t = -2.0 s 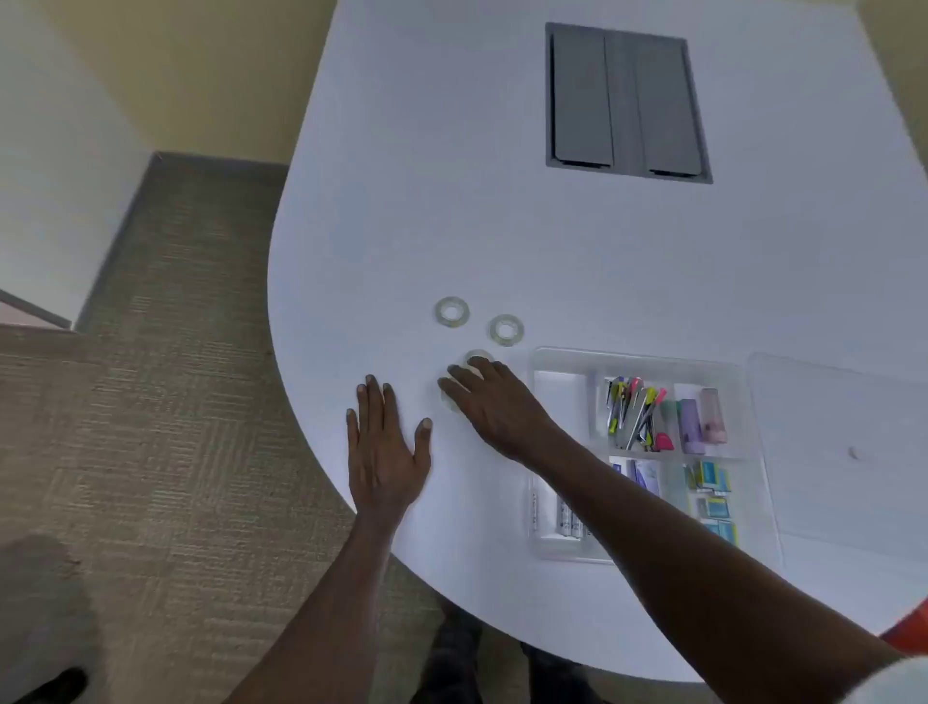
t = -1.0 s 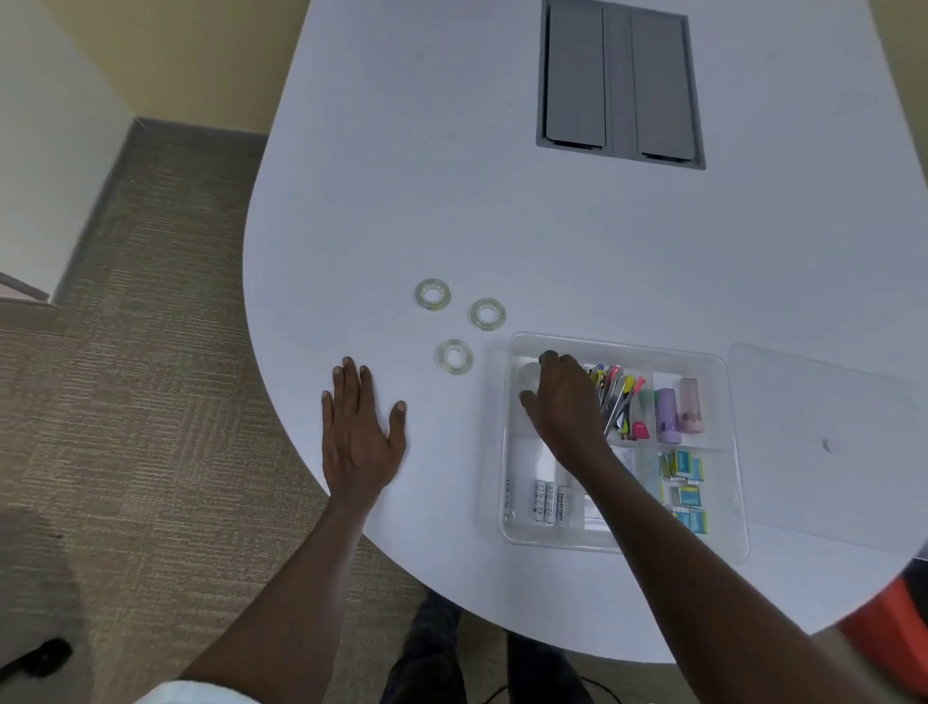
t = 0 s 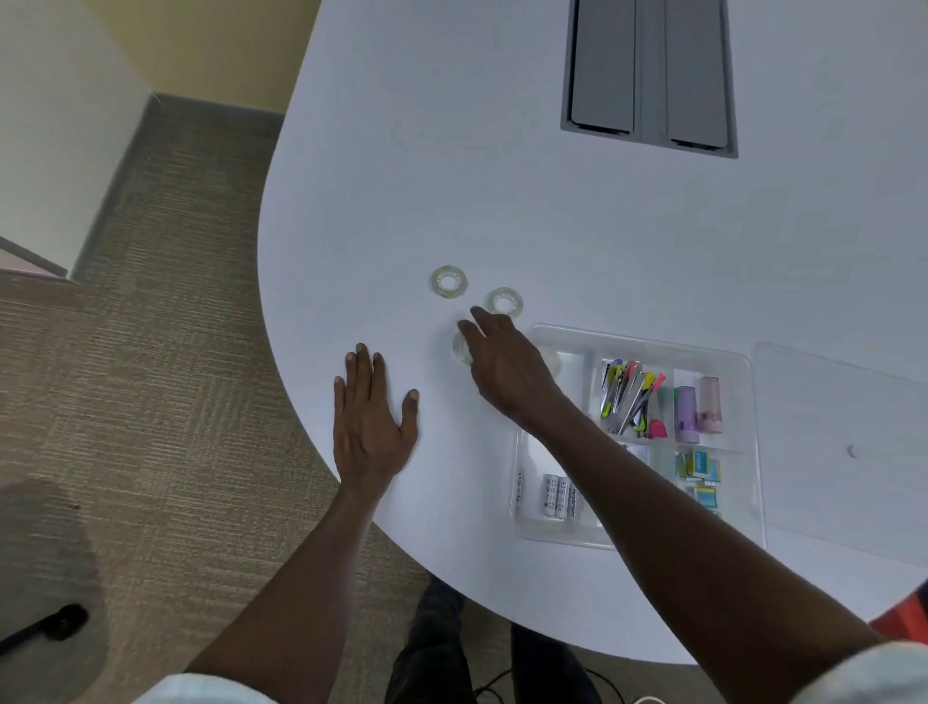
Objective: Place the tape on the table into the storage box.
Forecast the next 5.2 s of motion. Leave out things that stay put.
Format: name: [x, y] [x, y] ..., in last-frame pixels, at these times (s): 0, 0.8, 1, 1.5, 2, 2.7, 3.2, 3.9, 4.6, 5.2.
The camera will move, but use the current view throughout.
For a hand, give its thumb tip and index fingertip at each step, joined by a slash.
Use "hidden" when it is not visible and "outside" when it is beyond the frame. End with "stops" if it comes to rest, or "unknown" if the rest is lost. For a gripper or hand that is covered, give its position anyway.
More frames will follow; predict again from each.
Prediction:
clear tape roll: [467, 345] [538, 320] [576, 349] [552, 385] [543, 394] [540, 402] [540, 402] [540, 402] [540, 402] hidden
clear tape roll: [505, 302] [505, 302] [505, 302] [505, 302] [505, 302] [505, 302] [501, 303] [547, 300] [544, 368] [542, 385]
right hand: [488, 349]/[471, 323] [535, 346]/[540, 296] [569, 376]/[579, 325] [551, 407]/[556, 366] [561, 404]/[544, 368] [581, 372]/[560, 368] [509, 316]/[515, 286] [535, 315]/[552, 275] [545, 376]/[555, 359] [532, 331]/[535, 314]

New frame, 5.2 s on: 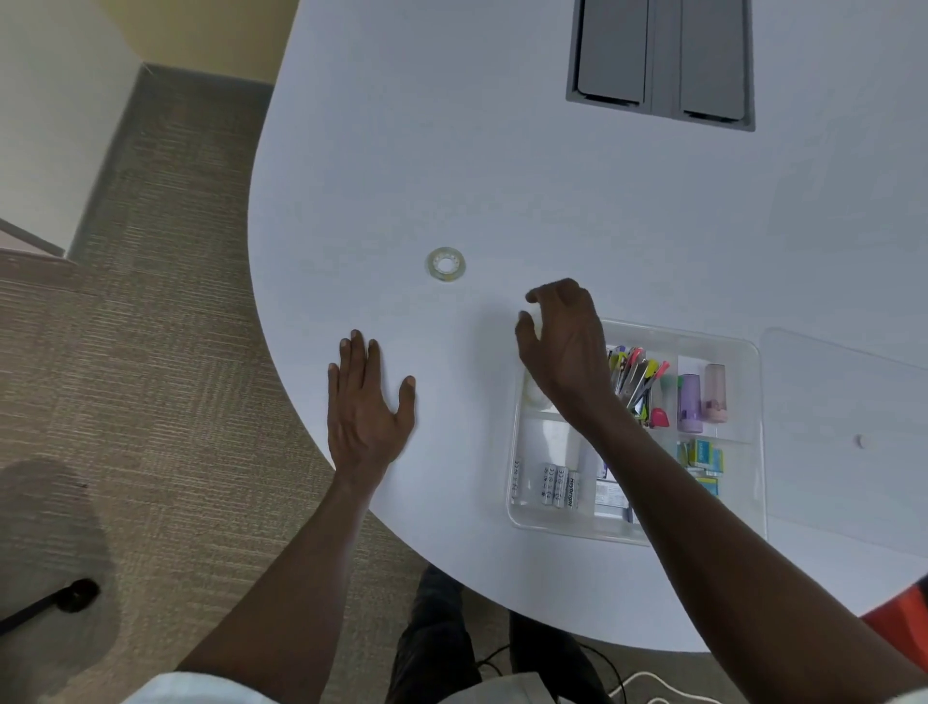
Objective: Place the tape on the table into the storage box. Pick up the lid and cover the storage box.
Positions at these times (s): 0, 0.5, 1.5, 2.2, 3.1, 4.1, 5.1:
clear tape roll: [445, 264] [443, 258] [569, 366] [543, 350] [542, 349] [563, 359] [563, 359]
left hand: [404, 378]/[366, 345] [403, 378]/[365, 345] [404, 378]/[364, 344] [404, 379]/[365, 344] [404, 378]/[365, 344] [563, 344]/[520, 299] [727, 404]/[681, 350]
right hand: [531, 317]/[534, 300] [470, 287]/[429, 250] [550, 378]/[575, 344] [522, 394]/[563, 346] [537, 353]/[555, 359] [810, 436]/[797, 429] [792, 476]/[790, 471]

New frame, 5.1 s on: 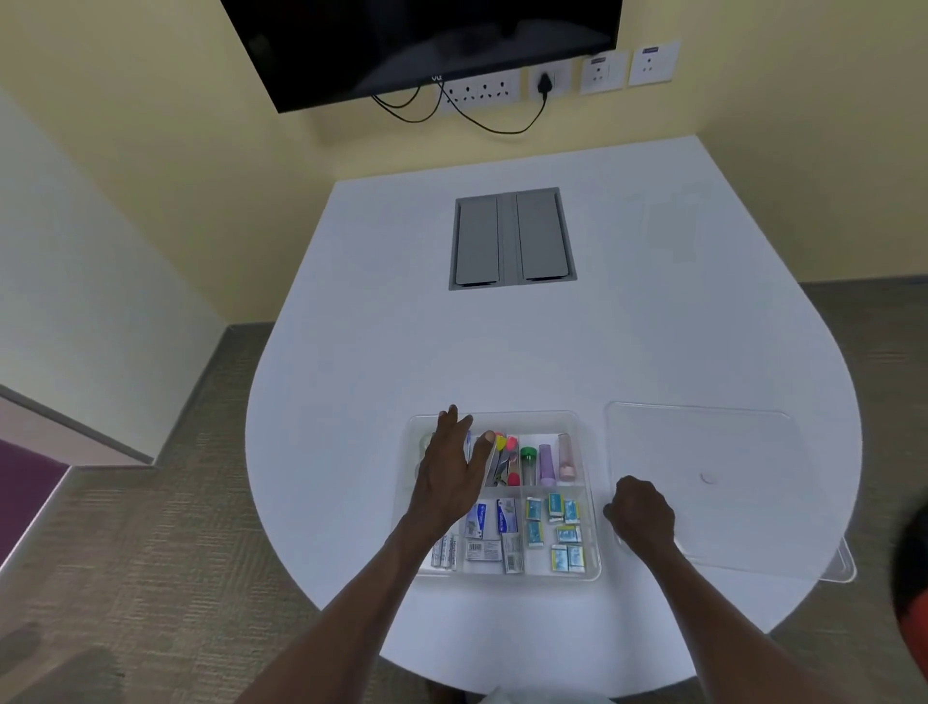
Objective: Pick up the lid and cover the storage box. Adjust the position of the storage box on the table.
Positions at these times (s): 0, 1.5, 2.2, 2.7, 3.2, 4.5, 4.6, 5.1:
clear plastic lid with red dot: [709, 480] [499, 298] [499, 451] [499, 480] [497, 488] [498, 493] stops
left hand: [484, 438]/[468, 414] [384, 365]/[405, 373] [384, 481]/[397, 487] [385, 513]/[397, 512] [388, 530]/[389, 516] [430, 564]/[388, 506] [431, 567]/[387, 500] [443, 574]/[409, 468]
right hand: [622, 507]/[623, 504] [554, 326]/[584, 349] [569, 484]/[589, 488] [578, 518]/[599, 530] [584, 522]/[595, 515] [579, 572]/[592, 548] [564, 577]/[605, 523] [569, 547]/[586, 459]

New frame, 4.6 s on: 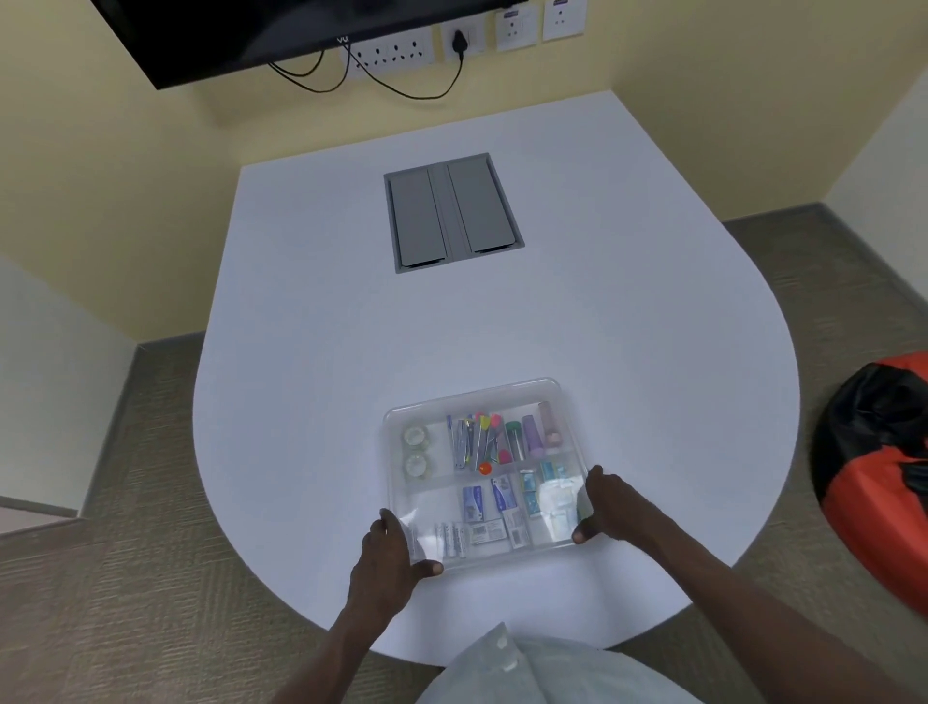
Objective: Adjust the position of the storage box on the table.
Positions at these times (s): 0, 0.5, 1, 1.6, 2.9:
left hand: [442, 563]/[381, 505] [456, 566]/[398, 468] [455, 531]/[403, 425] [446, 517]/[431, 408] [443, 512]/[380, 450]
right hand: [574, 541]/[599, 481] [572, 511]/[573, 424] [532, 465]/[534, 379] [538, 448]/[505, 386] [540, 464]/[549, 424]

